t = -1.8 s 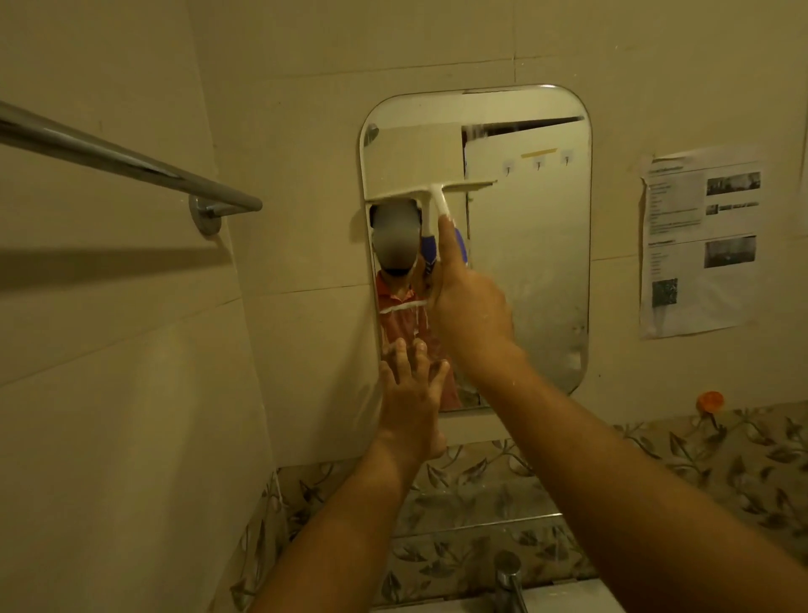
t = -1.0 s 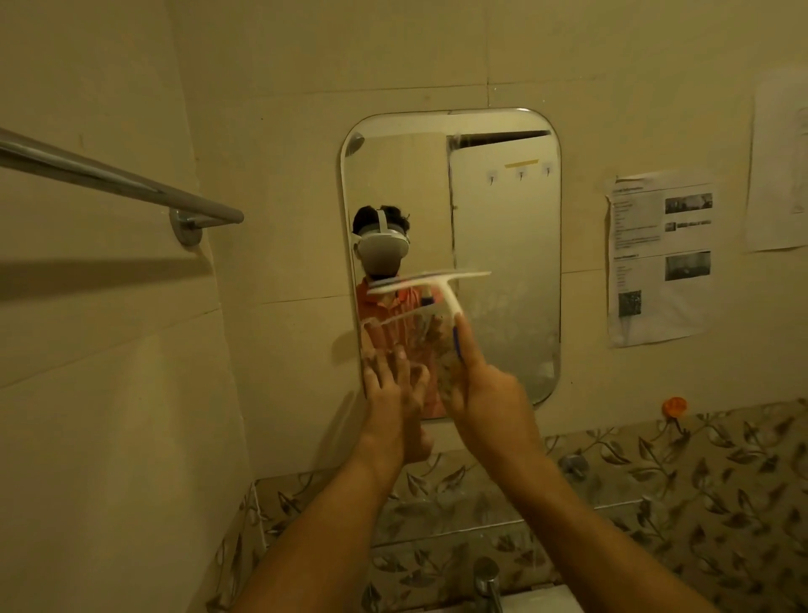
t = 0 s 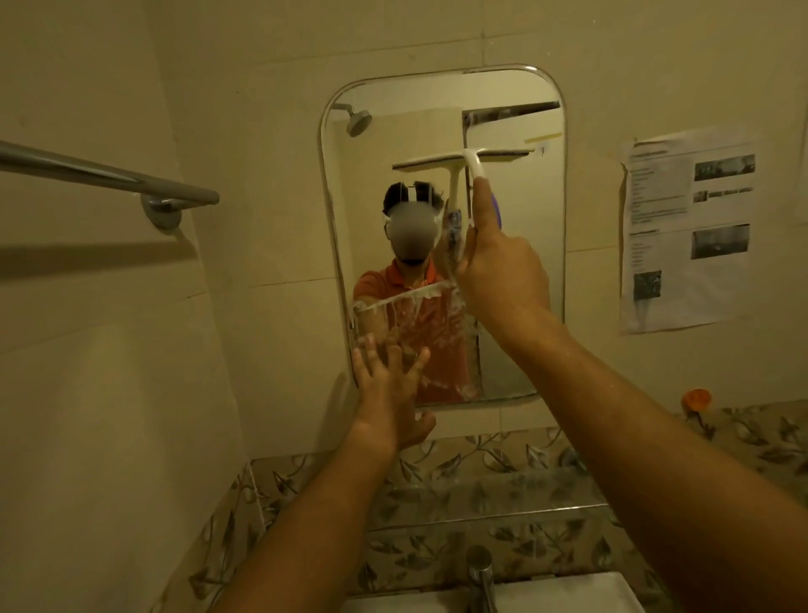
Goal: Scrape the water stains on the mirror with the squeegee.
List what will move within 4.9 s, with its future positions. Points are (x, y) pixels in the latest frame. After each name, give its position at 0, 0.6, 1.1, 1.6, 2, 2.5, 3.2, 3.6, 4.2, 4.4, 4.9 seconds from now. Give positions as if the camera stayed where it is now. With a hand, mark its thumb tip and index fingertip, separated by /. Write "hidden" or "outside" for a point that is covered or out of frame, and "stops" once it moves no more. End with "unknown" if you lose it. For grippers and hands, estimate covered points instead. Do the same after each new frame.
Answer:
white and blue squeegee: (477, 173) (473, 295) (435, 133) (443, 203) (456, 304) (548, 159) (530, 198) (525, 294) (586, 148) (584, 141) (572, 267)
right hand: (472, 245)/(494, 170) (463, 369)/(497, 305) (444, 198)/(448, 124) (451, 264)/(460, 202) (456, 374)/(477, 312) (541, 216)/(562, 156) (523, 260)/(545, 199) (514, 358)/(543, 302) (574, 199)/(601, 143) (569, 186)/(595, 135) (558, 316)/(582, 269)

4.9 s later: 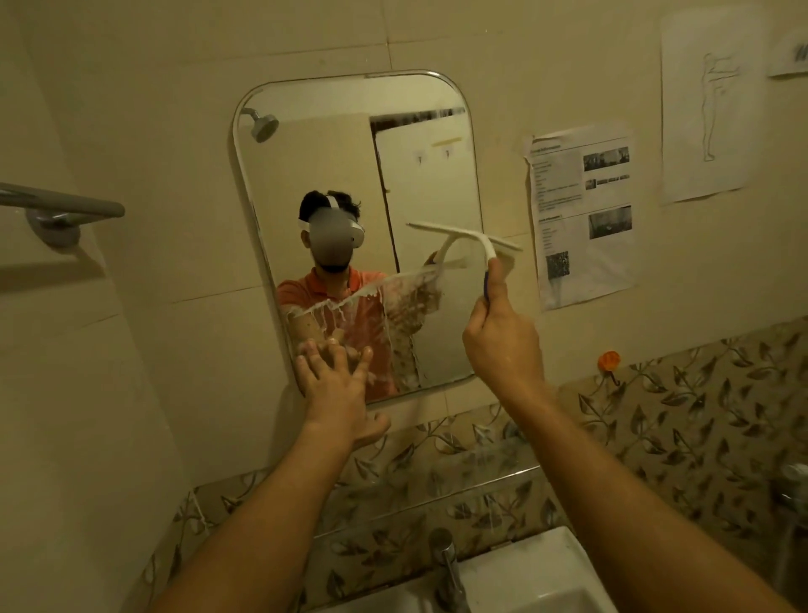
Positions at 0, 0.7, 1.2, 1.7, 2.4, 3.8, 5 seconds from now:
white and blue squeegee: (489, 252) (500, 186) (471, 86) (474, 199) (475, 308) (477, 343) (424, 297)
right hand: (481, 298)/(497, 252) (493, 231)/(515, 183) (473, 126)/(483, 72) (475, 233)/(480, 187) (472, 366)/(489, 313) (473, 405)/(496, 355) (424, 351)/(439, 296)

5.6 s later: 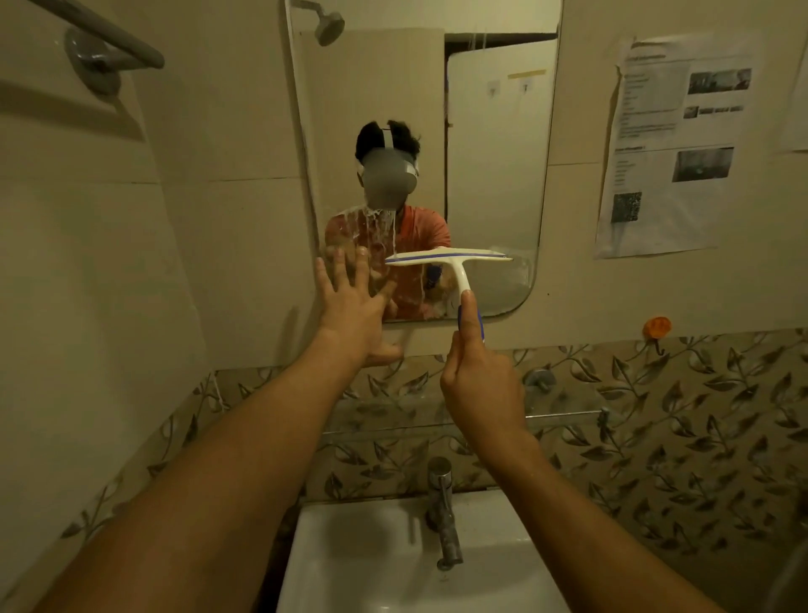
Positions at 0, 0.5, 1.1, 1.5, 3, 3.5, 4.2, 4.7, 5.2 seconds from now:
white and blue squeegee: (462, 278) (433, 178) (395, 177) (392, 275) (364, 265) (392, 307) (402, 310) (433, 329) (464, 194)
left hand: (407, 343)/(395, 267) (438, 376)/(413, 308) (438, 378)/(403, 312) (419, 356)/(405, 309) (426, 405)/(401, 338) (352, 374)/(341, 343) (345, 300)/(354, 250) (334, 302)/(353, 247) (346, 304)/(356, 248)
right hand: (458, 338)/(483, 286) (427, 246)/(456, 186) (391, 253)/(410, 189) (386, 347)/(410, 290) (408, 326)/(386, 271) (442, 372)/(420, 319) (449, 377)/(433, 326) (472, 401)/(463, 349) (474, 269)/(485, 204)

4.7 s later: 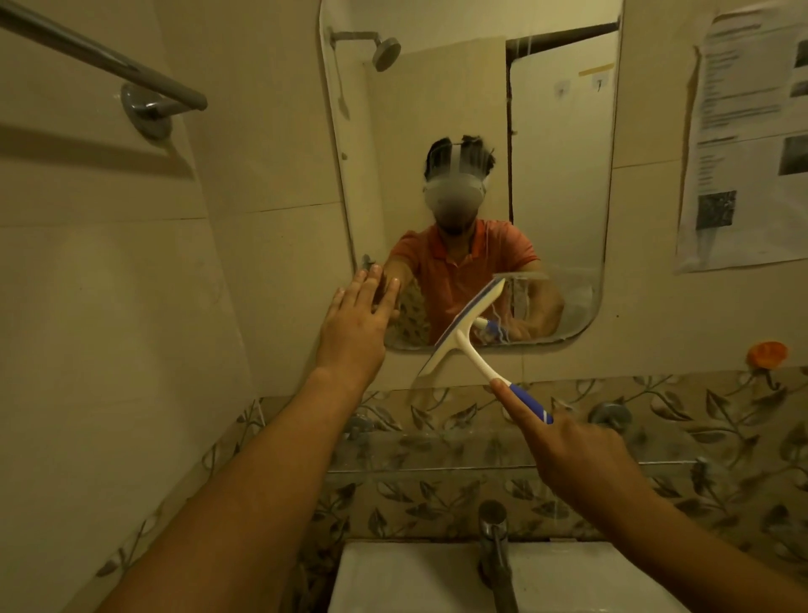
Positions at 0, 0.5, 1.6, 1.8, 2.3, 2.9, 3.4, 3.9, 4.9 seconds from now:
white and blue squeegee: (478, 359) (508, 208) (467, 281) (477, 304) (507, 150) (444, 120) (457, 313) (392, 194) (455, 346)
left hand: (373, 329)/(391, 270) (385, 331)/(394, 271) (391, 351)/(395, 279) (381, 362)/(390, 294) (376, 338)/(389, 262) (387, 356)/(395, 292) (347, 347)/(346, 313) (320, 297)/(317, 272) (369, 303)/(370, 252)
right hand: (528, 442)/(514, 384) (523, 293)/(534, 218) (486, 371)/(491, 300) (494, 397)/(503, 326) (517, 227)/(536, 153) (452, 207)/(466, 136) (476, 410)/(477, 333) (429, 265)/(413, 195) (506, 434)/(486, 370)

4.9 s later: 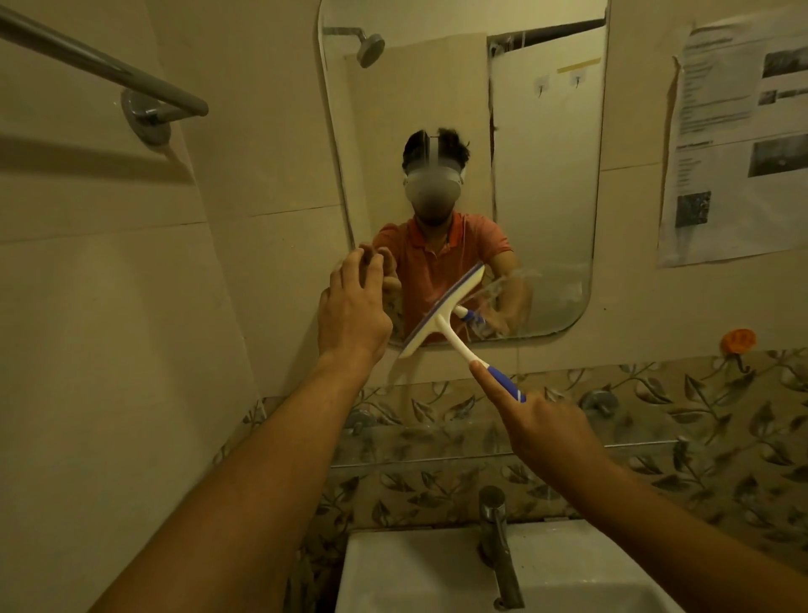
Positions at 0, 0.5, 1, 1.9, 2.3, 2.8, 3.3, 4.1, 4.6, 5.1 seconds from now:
white and blue squeegee: (457, 343) (429, 309) (423, 310) (504, 338) (548, 190) (545, 182) (535, 271) (581, 178) (592, 144) (576, 273)
left hand: (373, 303)/(372, 253) (360, 271)/(355, 225) (390, 289)/(391, 235) (377, 284)/(393, 235) (384, 283)/(391, 231) (389, 274)/(406, 228) (406, 294)/(406, 231) (401, 279)/(406, 232) (405, 294)/(406, 235) (401, 302)/(407, 234)
right hand: (505, 423)/(489, 365) (478, 396)/(458, 332) (486, 369)/(456, 313) (560, 410)/(541, 350) (554, 268)/(574, 203) (535, 258)/(568, 195) (520, 349)/(557, 297) (564, 244)/(601, 186) (570, 211)/(613, 155) (541, 335)/(588, 290)

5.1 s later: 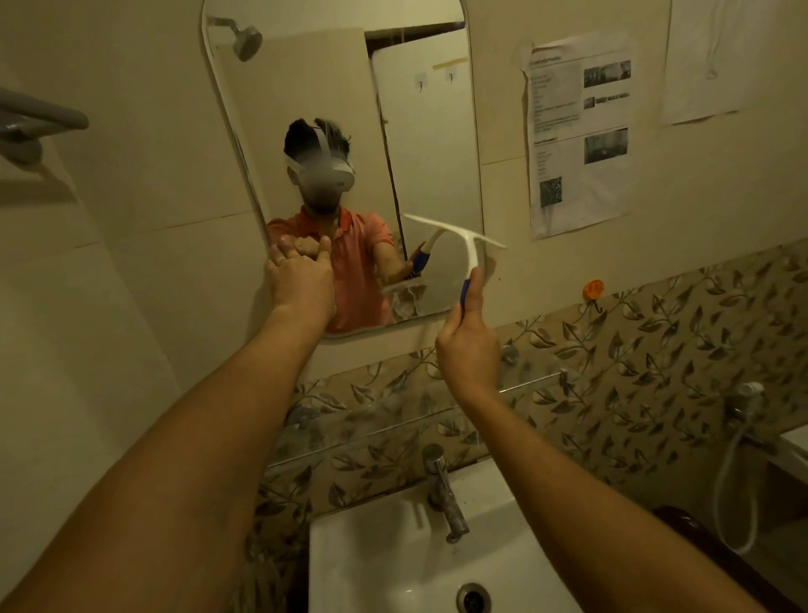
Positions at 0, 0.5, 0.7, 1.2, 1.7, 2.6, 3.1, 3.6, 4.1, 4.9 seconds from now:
white and blue squeegee: (472, 254) (502, 250) (507, 240) (472, 288) (452, 315) (439, 245) (462, 308) (412, 301) (422, 310) (484, 320)
left hand: (328, 297)/(324, 233) (331, 303)/(324, 233) (331, 305)/(323, 233) (329, 306)/(324, 232) (327, 306)/(323, 232) (324, 303)/(321, 232) (325, 302)/(323, 232) (316, 296)/(324, 232) stops
right hand: (453, 308)/(483, 267) (482, 298)/(513, 265) (492, 279)/(522, 251) (443, 326)/(477, 301) (428, 354)/(460, 327) (452, 315)/(460, 264) (485, 379)/(487, 327) (458, 357)/(442, 308) (482, 352)/(455, 316) (537, 372)/(518, 330)

